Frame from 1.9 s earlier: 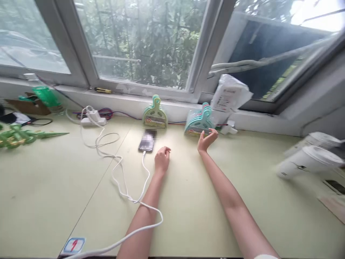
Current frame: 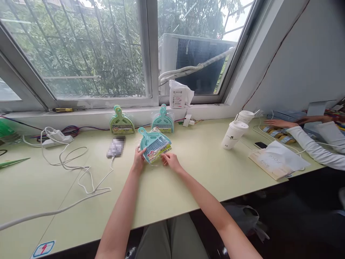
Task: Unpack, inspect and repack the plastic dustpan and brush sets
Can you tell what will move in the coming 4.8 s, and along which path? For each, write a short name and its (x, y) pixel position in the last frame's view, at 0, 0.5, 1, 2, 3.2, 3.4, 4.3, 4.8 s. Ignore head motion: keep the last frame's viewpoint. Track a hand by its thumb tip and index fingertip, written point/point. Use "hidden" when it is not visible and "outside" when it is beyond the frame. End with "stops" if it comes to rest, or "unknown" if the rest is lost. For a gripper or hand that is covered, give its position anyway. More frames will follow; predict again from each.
teal plastic dustpan: (154, 144) (164, 147) (172, 143) (163, 153) (169, 151) (158, 149) (162, 157) (174, 157)
teal brush with blue bristles: (154, 145) (164, 148) (173, 144) (165, 154) (169, 154) (173, 155) (185, 154) (175, 157)
colorful paper label: (158, 153) (168, 150) (176, 147) hidden (198, 144) stops
clear plastic bag: (154, 146) (158, 149) (124, 146) stops
left hand: (147, 148)/(143, 145) (152, 150)/(151, 150) (119, 150)/(111, 149) (154, 150)/(155, 147) (159, 152)/(159, 145) (151, 149)/(151, 145) (150, 153)/(152, 156) (159, 157)/(162, 154)
right hand: (161, 154)/(161, 160) (169, 151)/(172, 148) (177, 149)/(180, 145) unknown

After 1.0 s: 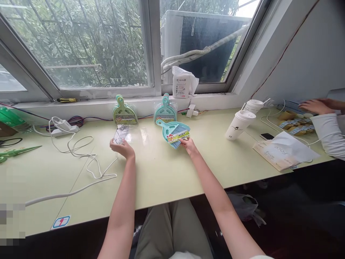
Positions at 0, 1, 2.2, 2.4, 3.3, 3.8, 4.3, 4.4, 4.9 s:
teal plastic dustpan: (174, 133) (166, 142) (171, 140) (160, 138) (165, 146) (176, 146) (174, 149) (176, 150) (165, 141)
teal brush with blue bristles: (175, 134) (167, 144) (172, 143) (175, 143) (187, 143) (176, 147) (174, 149) (176, 151) (166, 143)
colorful paper label: (178, 137) hidden (200, 135) stops
left hand: (122, 139)/(115, 138) (156, 140)/(158, 137) (161, 141)/(161, 135) (153, 138)/(153, 134) (153, 142)/(154, 146) (162, 147)/(164, 144) (161, 147)/(165, 146) (161, 146)/(163, 140) (161, 142)/(159, 138)

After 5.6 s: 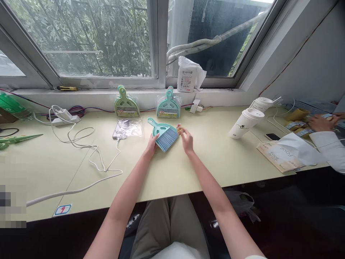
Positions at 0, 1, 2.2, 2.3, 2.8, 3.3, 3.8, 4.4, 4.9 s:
teal plastic dustpan: (164, 135) (162, 134) (172, 132) (171, 131) (173, 139) (167, 138) (168, 133) (171, 131) (166, 133)
teal brush with blue bristles: (165, 136) (163, 134) (172, 131) (172, 131) (173, 139) (168, 138) (169, 133) (172, 131) (167, 133)
colorful paper label: (180, 130) (168, 139) (176, 136) (176, 135) (178, 139) (173, 140) (174, 137) (176, 135) (172, 136)
clear plastic bag: (129, 128) (129, 128) (144, 134) (144, 133) (142, 131) (150, 126) (144, 117) (151, 115) (156, 121)
left hand: (160, 134)/(159, 131) (160, 141)/(158, 133) (152, 136)/(151, 135) (154, 138)/(152, 134) (147, 140)/(150, 135) (152, 137)/(157, 134) (140, 131)/(130, 131) (151, 131)/(149, 124) (155, 133)/(159, 133)

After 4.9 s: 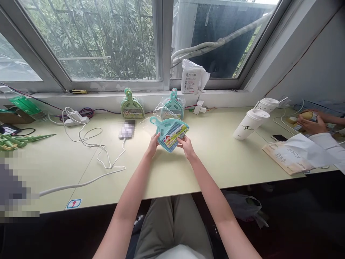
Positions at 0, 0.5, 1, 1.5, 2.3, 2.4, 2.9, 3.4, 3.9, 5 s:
teal plastic dustpan: (170, 132) (171, 133) (174, 128) (177, 127) (168, 135) (168, 135) (174, 131) (165, 138) (169, 132) (171, 129)
teal brush with blue bristles: (171, 132) (171, 133) (174, 129) (177, 127) (170, 135) (169, 134) (174, 131) (166, 138) (170, 132) (171, 130)
clear plastic bag: (161, 121) (162, 121) (163, 122) (165, 120) (165, 130) (165, 130) (170, 127) (161, 136) (167, 130) (170, 131)
left hand: (160, 133)/(163, 133) (161, 132)/(164, 132) (166, 133)/(170, 133) (159, 131)/(152, 127) (169, 140)/(171, 138) (169, 140)/(171, 139) (170, 140)/(174, 136) (171, 139)/(174, 130) (173, 143)/(180, 133) (165, 137)/(164, 133)

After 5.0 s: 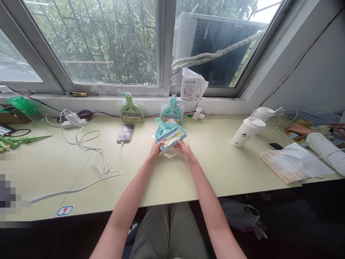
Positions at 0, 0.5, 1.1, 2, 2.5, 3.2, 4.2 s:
teal plastic dustpan: (170, 135) (167, 140) (173, 140) (158, 130) (132, 112) (142, 118) (127, 113)
teal brush with blue bristles: (170, 135) (167, 140) (173, 141) (158, 131) (132, 113) (142, 118) (128, 114)
colorful paper label: (172, 141) (169, 145) (174, 149) (158, 138) (132, 119) (142, 124) (128, 119)
clear plastic bag: (169, 137) (167, 140) (173, 141) (158, 130) (132, 112) (142, 118) (127, 113)
left hand: (164, 142)/(163, 138) (162, 145)/(164, 141) (166, 145)/(166, 138) (145, 137)/(143, 133) (136, 140)/(139, 138) (139, 140)/(143, 138) (140, 139)/(143, 138)
right hand: (178, 141)/(176, 139) (178, 144)/(177, 144) (180, 145)/(185, 137) (167, 138)/(170, 137) (141, 120)/(145, 119) (151, 123)/(154, 123) (138, 119)/(142, 116)

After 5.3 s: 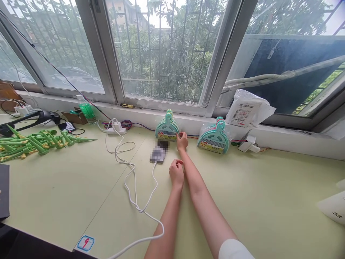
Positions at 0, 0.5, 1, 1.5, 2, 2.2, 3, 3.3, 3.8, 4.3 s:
teal packaged dustpan and brush set: (214, 138) (214, 138) (214, 138) (214, 138) (214, 138) (214, 138) (213, 139) (212, 146) (189, 159) (186, 159)
stack of packaged dustpan sets: hidden hidden hidden hidden hidden hidden hidden hidden (220, 141) (217, 135)
left hand: (179, 164)/(183, 164) (179, 164)/(184, 164) (180, 164)/(184, 164) (180, 165)/(185, 164) (180, 164)/(185, 164) (181, 164)/(185, 163) (183, 163)/(186, 163) (187, 160)/(185, 157) (184, 162)/(184, 160) (182, 158)/(180, 156)
right hand: (178, 133)/(180, 134) (184, 139)/(185, 134) (174, 142)/(171, 135) (174, 141)/(172, 134) (190, 141)/(188, 133) (221, 145)/(226, 141) (232, 151)/(231, 149) (233, 156)/(231, 155) (220, 165)/(215, 159) (214, 149)/(212, 144)

